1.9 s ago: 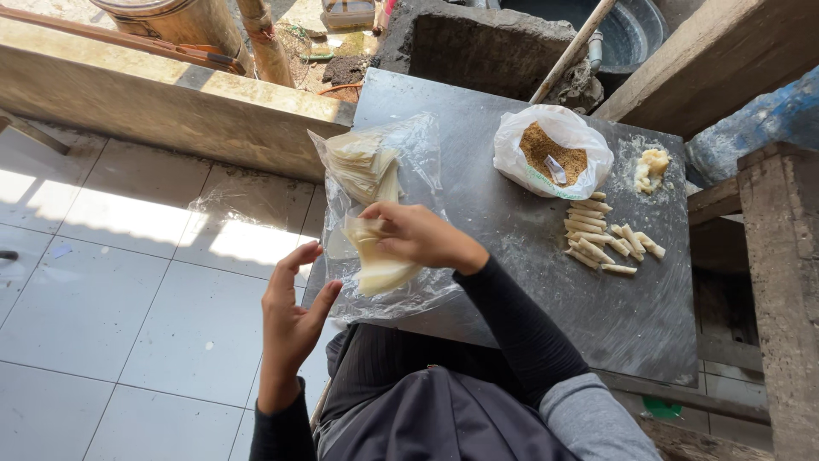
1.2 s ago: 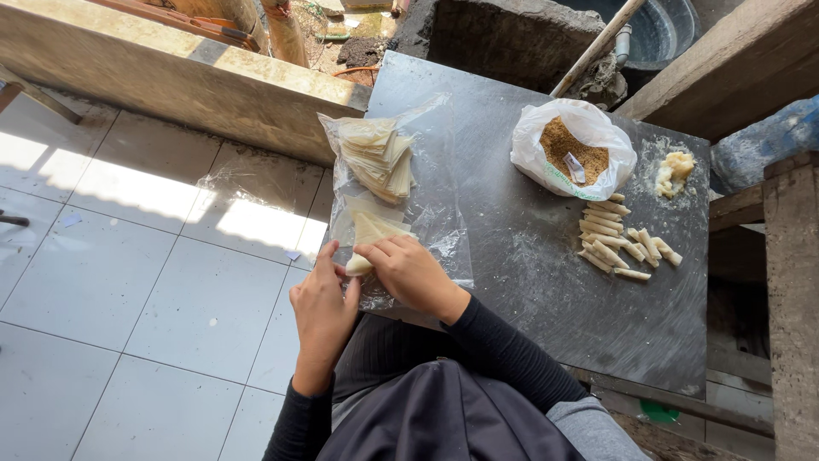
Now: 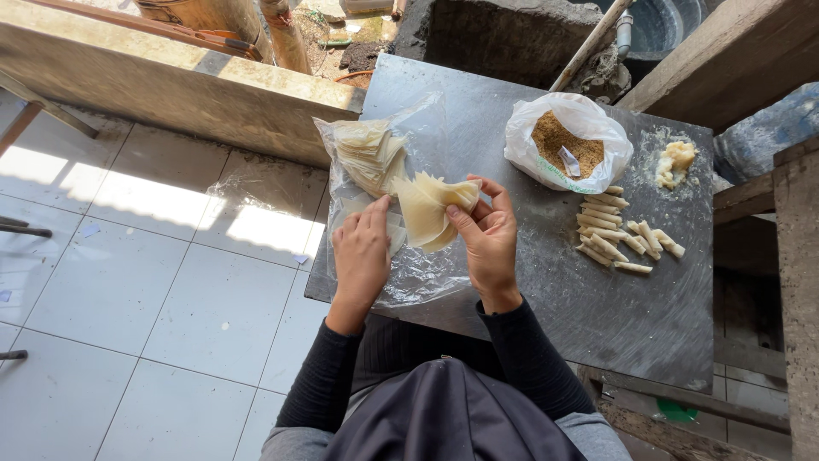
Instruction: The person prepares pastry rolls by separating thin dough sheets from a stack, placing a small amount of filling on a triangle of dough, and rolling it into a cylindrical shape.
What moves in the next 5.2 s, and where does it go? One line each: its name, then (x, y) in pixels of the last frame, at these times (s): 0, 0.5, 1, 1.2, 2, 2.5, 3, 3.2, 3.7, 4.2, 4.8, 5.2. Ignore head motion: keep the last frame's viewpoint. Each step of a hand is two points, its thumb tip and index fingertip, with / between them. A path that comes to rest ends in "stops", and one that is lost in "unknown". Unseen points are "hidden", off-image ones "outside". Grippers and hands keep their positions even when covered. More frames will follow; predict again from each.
small stack of triangular dough sheets: (431, 209) (395, 212) (430, 210) (436, 193) (393, 237) (393, 237) (393, 237) (393, 237) (393, 237) (402, 241) (396, 237) (396, 237)
triangular dough sheet: hidden (360, 224) (354, 225) (351, 225) (517, 242) (528, 219) (528, 219) (528, 219) (528, 219) hidden hidden hidden
triangular dough sheet: (394, 236) (315, 226) (359, 223) (346, 224) (456, 236) (538, 246) (550, 243) (556, 237) (560, 238) (569, 226) stops
thin bunch of triangular dough sheets: hidden hidden hidden hidden hidden hidden hidden hidden hidden hidden (444, 250) (501, 281)
left hand: (385, 235)/(382, 195) (304, 227)/(286, 203) (370, 227)/(355, 202) (335, 223)/(323, 202) (493, 252)/(484, 220) (487, 227)/(495, 195) (512, 265)/(510, 226) (506, 260)/(508, 226) (510, 262)/(513, 230) (414, 263)/(400, 221) (446, 264)/(420, 223) (493, 274)/(483, 236)
right hand: (454, 207)/(470, 177) (407, 234)/(400, 214) (446, 206)/(461, 184) (435, 203)/(448, 185) (527, 236)/(539, 213) (520, 261)/(525, 238) (527, 254)/(533, 236) (520, 240)/(540, 213) (514, 236)/(539, 207) (512, 228)/(534, 203) (477, 256)/(482, 225) (518, 265)/(542, 244)

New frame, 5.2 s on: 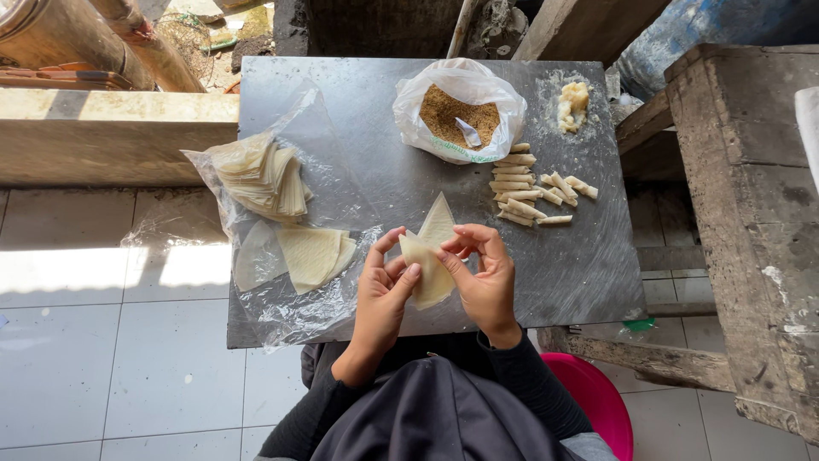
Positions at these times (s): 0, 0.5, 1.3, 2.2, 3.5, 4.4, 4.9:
thin bunch of triangular dough sheets: (426, 271) (407, 259) (420, 284) (415, 258) (431, 277) (431, 278) (433, 319)
triangular dough sheet: hidden hidden hidden hidden (430, 252) (444, 241) (442, 232)
left hand: (417, 267)/(401, 229) (395, 253)/(387, 226) (424, 252)/(408, 215) (421, 235)/(403, 202) (412, 269)/(421, 224) (426, 259)/(426, 233) (419, 323)/(432, 295)
right hand: (439, 252)/(456, 227) (451, 252)/(469, 230) (445, 224)/(458, 208) (442, 226)/(463, 198) (446, 257)/(451, 232) (454, 248)/(460, 234) (446, 258)/(457, 235)

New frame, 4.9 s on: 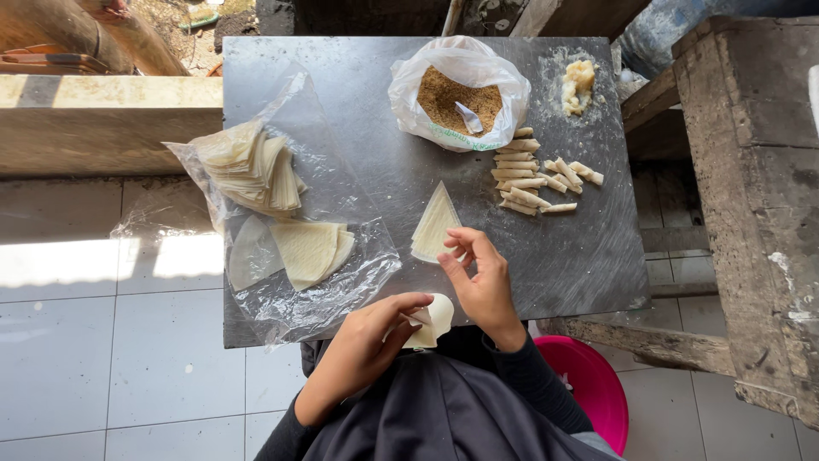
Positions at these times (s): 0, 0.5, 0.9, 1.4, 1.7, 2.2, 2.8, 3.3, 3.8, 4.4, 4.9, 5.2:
thin bunch of triangular dough sheets: (429, 323) (437, 320) (429, 276) (429, 279) (428, 283) (425, 275) (438, 261) (437, 262) (438, 272) (445, 275) stops
triangular dough sheet: hidden (449, 306) (438, 243) (437, 241) (438, 242) (439, 232) hidden hidden hidden hidden hidden hidden
left hand: (414, 328)/(426, 298) (412, 312)/(433, 302) (420, 251)/(417, 225) (418, 256)/(420, 230) (419, 256)/(417, 231) (427, 262)/(412, 227) (426, 263)/(411, 223) (432, 268)/(409, 225) (423, 268)/(412, 233) (440, 267)/(428, 230) (462, 277)/(411, 217) (461, 276)/(412, 217)
right hand: (439, 255)/(449, 230) (454, 282)/(447, 256) (450, 238)/(467, 209) (447, 246)/(459, 219) (447, 248)/(460, 220) (433, 275)/(441, 245) (445, 251)/(458, 234) (447, 256)/(464, 238) (444, 264)/(455, 243) (570, 160)/(564, 131) (567, 102)/(558, 87) (580, 114)/(561, 93)

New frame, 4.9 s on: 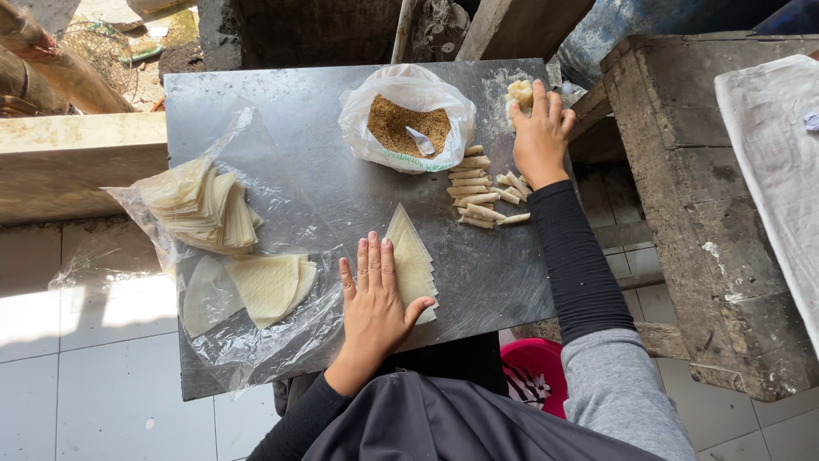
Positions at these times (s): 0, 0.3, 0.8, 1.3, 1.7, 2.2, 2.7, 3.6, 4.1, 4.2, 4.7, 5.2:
left hand: (434, 298)/(381, 241) (434, 297)/(381, 242) (410, 282)/(374, 243) stops
right hand: (522, 122)/(512, 108) (534, 133)/(515, 114) (450, 268)/(412, 261) (440, 262)/(413, 245) (434, 273)/(402, 264) (434, 231)/(399, 224) (434, 221)/(408, 210) (458, 216)/(429, 221) (525, 123)/(506, 113) (534, 127)/(511, 124) (450, 268)/(416, 266) (434, 278)/(403, 267)

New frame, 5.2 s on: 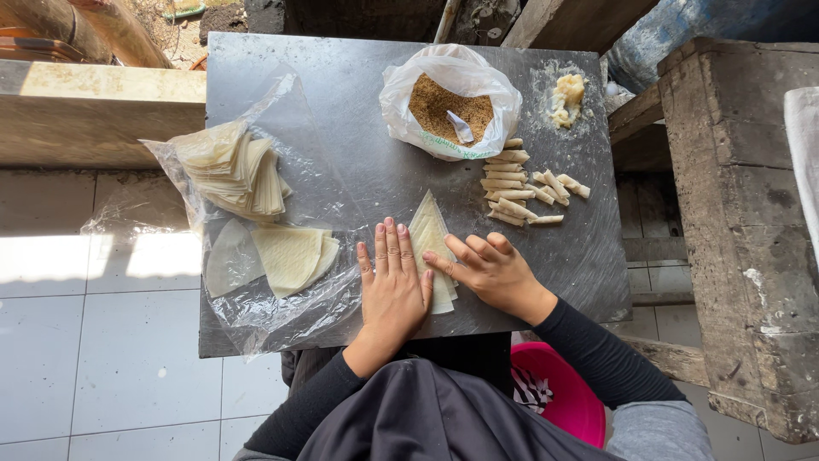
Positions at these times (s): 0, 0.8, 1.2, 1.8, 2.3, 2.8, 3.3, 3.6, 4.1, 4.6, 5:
right hand: (455, 267)/(426, 252) (465, 218)/(423, 207) (468, 198)/(432, 181) (478, 264)/(445, 245) (471, 267)/(438, 249) (453, 208)/(422, 191) (476, 258)/(451, 241) (471, 275)/(439, 259) (470, 303)/(440, 267) (479, 293)/(437, 269) (464, 275)/(424, 260)

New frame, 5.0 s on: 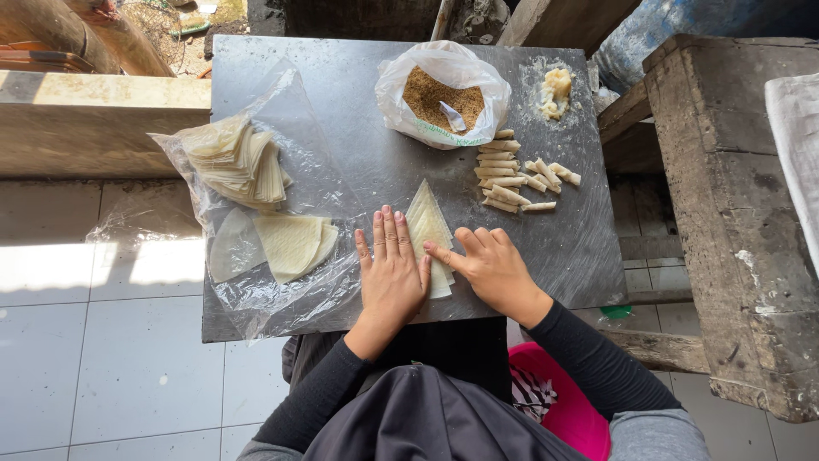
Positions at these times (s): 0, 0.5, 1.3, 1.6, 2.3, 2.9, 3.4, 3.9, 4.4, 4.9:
small white scoop: (453, 117) (453, 117) (446, 106) (444, 91) (440, 104) (465, 121) (435, 266) (438, 263) (441, 259) (451, 121)
left hand: (425, 253)/(396, 215) (425, 254)/(393, 215) (444, 272)/(418, 222) (410, 264)/(401, 232) (410, 288)/(401, 253) (410, 289)/(401, 252) (411, 288)/(399, 253) (407, 287)/(395, 253) (407, 285)/(393, 250) (418, 283)/(411, 252)
right hand: (462, 256)/(423, 242) (453, 181)/(418, 165) (449, 119)/(437, 76) (466, 84)/(445, 52) (447, 86)/(430, 65) (480, 113)/(475, 80) (444, 255)/(428, 227) (433, 294)/(408, 276) (453, 260)/(445, 236) (467, 154)/(501, 108)

